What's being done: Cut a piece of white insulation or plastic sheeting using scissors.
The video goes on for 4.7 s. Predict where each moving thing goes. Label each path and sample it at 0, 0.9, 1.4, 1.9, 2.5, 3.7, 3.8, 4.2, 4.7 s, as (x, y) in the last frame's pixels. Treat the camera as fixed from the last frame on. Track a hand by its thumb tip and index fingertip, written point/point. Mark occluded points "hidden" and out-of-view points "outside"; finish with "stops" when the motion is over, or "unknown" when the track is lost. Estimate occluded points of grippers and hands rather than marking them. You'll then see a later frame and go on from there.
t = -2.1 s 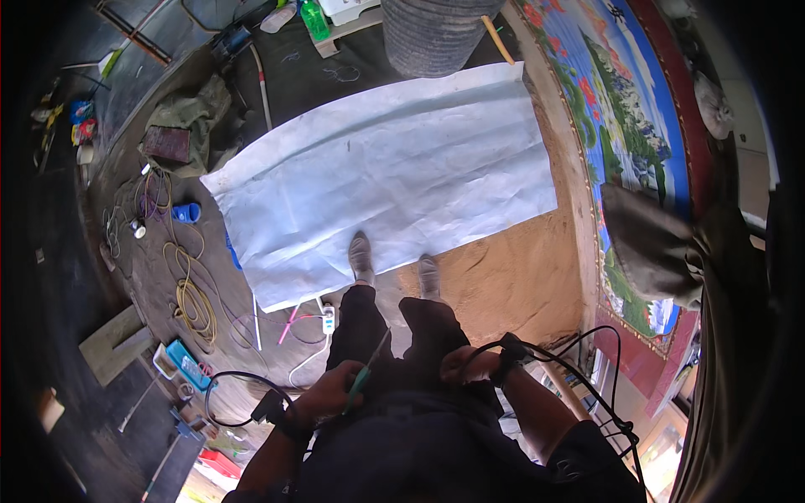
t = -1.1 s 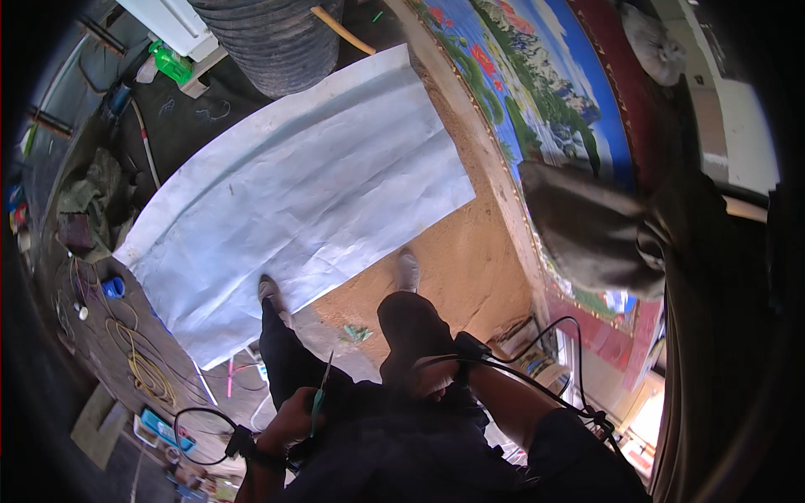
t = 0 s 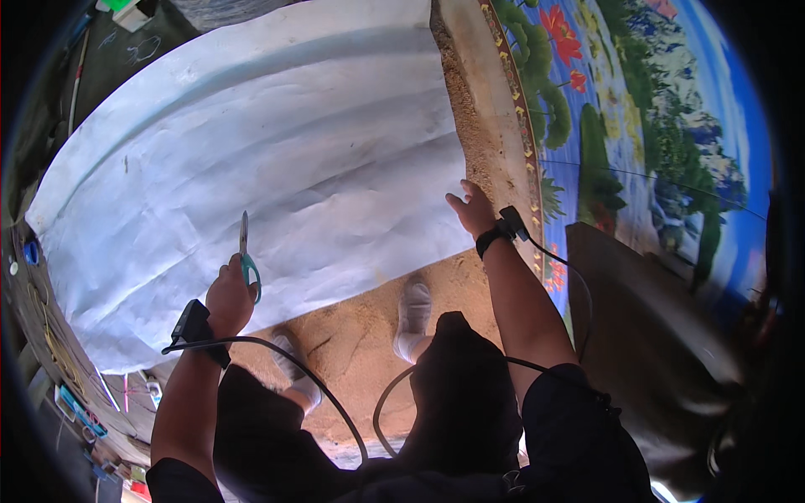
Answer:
green-handled scissors: (247, 255) (277, 206) (322, 230) stops
large white plastic sheet: (258, 176) (284, 156) (306, 155) (297, 153) (301, 152) (293, 153) stops
left hand: (252, 288)/(237, 258) (318, 238)/(304, 201) (355, 222)/(343, 188) (346, 229)/(343, 193) (350, 227)/(344, 191) (343, 229)/(339, 194) (341, 230)/(338, 193) unknown
right hand: (446, 196)/(461, 183) (481, 156)/(481, 143) (514, 156)/(516, 140) (504, 152)/(511, 123) (532, 201)/(531, 171) (495, 141)/(518, 121) (458, 145)/(474, 116) (393, 208)/(376, 179) (396, 202)/(383, 174)

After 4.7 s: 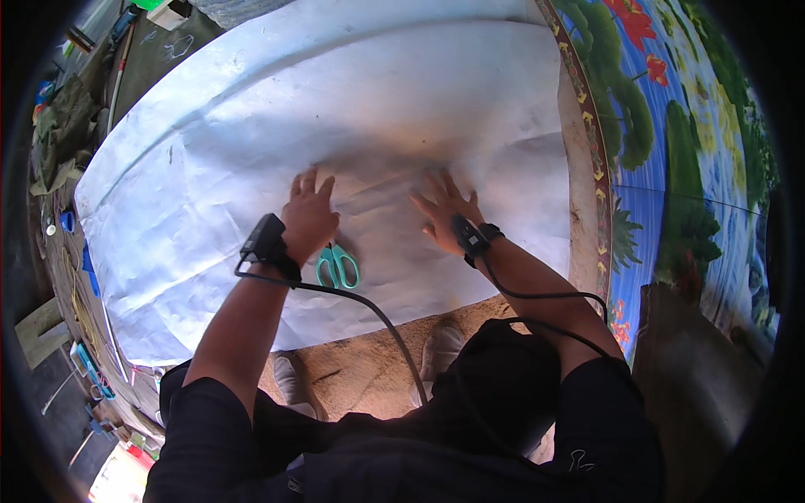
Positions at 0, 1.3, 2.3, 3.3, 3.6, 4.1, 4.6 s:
left hand: (334, 216)/(330, 178) (317, 193)/(331, 140) (313, 188)/(321, 142) (452, 97)/(437, 66) (449, 91)/(438, 59) (305, 193)/(297, 167) (309, 210)/(305, 179)
right hand: (430, 228)/(417, 193) (434, 235)/(415, 203) (520, 93)/(530, 81) (509, 42)/(523, 44) (512, 68)/(525, 65) (550, 154)/(562, 139) (559, 311)/(568, 295)

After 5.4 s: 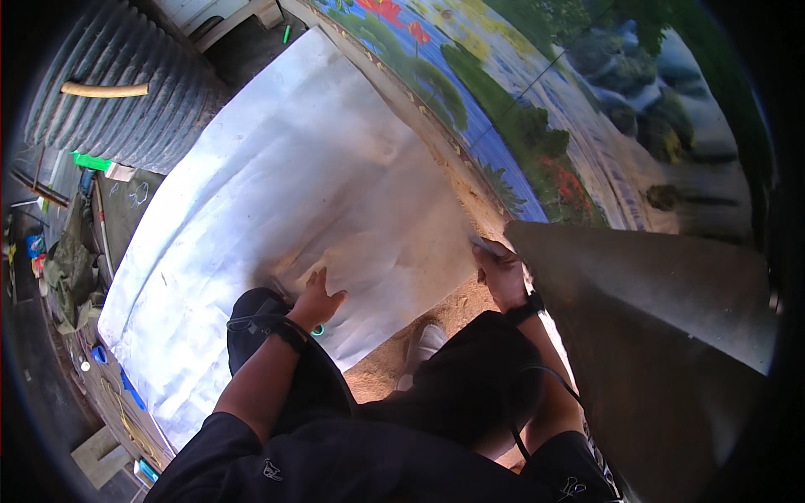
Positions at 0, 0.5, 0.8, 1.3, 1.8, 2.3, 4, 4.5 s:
large white plastic sheet: (270, 233) (283, 240) (288, 240) (306, 254) (306, 254) (306, 254) (306, 254) (300, 260)
left hand: (344, 293)/(321, 267) (397, 278)/(364, 250) (392, 246)/(366, 223) (309, 218)/(292, 195) (286, 206)/(271, 186) (283, 209)/(270, 189) (272, 437)/(274, 442) (273, 442)/(278, 446)
right hand: (477, 248)/(474, 245) (529, 314)/(523, 312) (527, 289)/(526, 278) (521, 335)/(533, 323) (378, 186)/(376, 145) (372, 184)/(385, 149) (366, 259)/(379, 228) (450, 305)/(463, 308)

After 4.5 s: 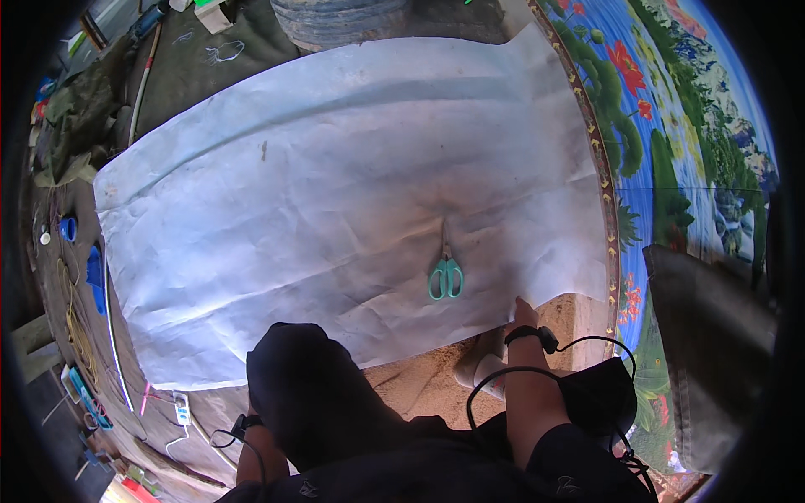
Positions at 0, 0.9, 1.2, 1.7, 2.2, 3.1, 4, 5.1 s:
large white plastic sheet: (352, 201) (350, 208) (348, 213) (372, 203) (372, 203) (372, 203) (372, 203) (385, 169)
left hand: (271, 391)/(273, 396) (265, 367)/(266, 373) (259, 355)/(260, 361) (395, 146)/(392, 123) (403, 147)/(390, 117) (404, 148)/(390, 121) (393, 146)/(385, 115) (556, 143)/(528, 130)
right hand: (516, 297)/(518, 303) (495, 319)/(503, 319) (493, 323)/(504, 320) (517, 199)/(536, 182) (498, 95)/(508, 76) (513, 108)/(521, 87) (571, 288)/(581, 280) (545, 312)/(546, 302)

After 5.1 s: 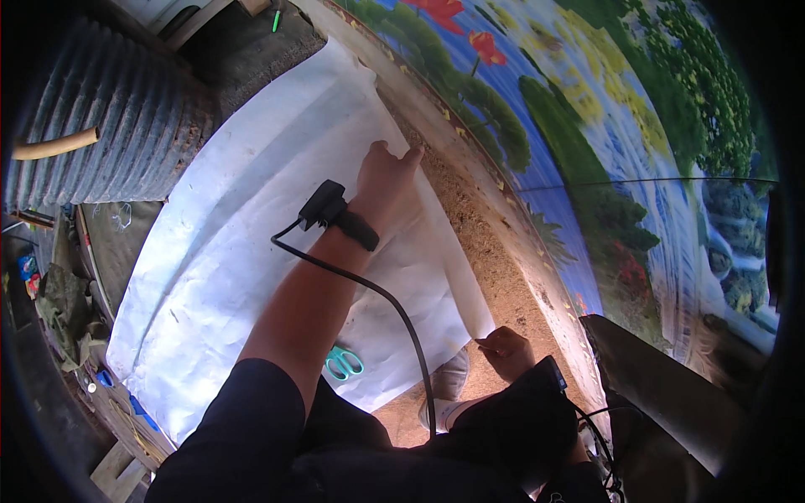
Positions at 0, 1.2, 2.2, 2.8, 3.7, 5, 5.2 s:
large white plastic sheet: (283, 251) (286, 248) (303, 262) stops
left hand: (417, 150)/(383, 148) (420, 127)/(423, 124) (373, 184)/(356, 162) (291, 220)/(271, 194) (283, 224)/(266, 195) (266, 304)/(239, 272) (265, 302)/(238, 271)
right hand: (483, 350)/(479, 342) (509, 332)/(513, 330) (513, 336)/(518, 330) (417, 216)/(416, 166) (376, 238)/(396, 193) (383, 168)/(391, 131) (375, 174)/(386, 136)

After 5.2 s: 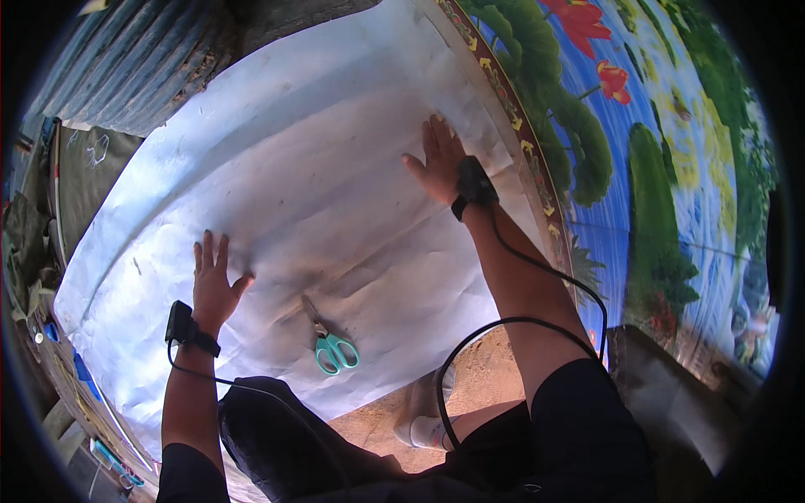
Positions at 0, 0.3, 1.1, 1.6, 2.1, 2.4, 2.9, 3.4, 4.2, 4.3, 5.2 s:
left hand: (247, 281)/(222, 239) (253, 275)/(229, 233) (203, 361)/(177, 340) (200, 366)/(175, 346) stops
right hand: (406, 164)/(426, 126) (376, 275)/(401, 234) (363, 319)/(385, 283) (364, 322)/(384, 286) (360, 325)/(380, 290) (359, 326)/(378, 291) stops

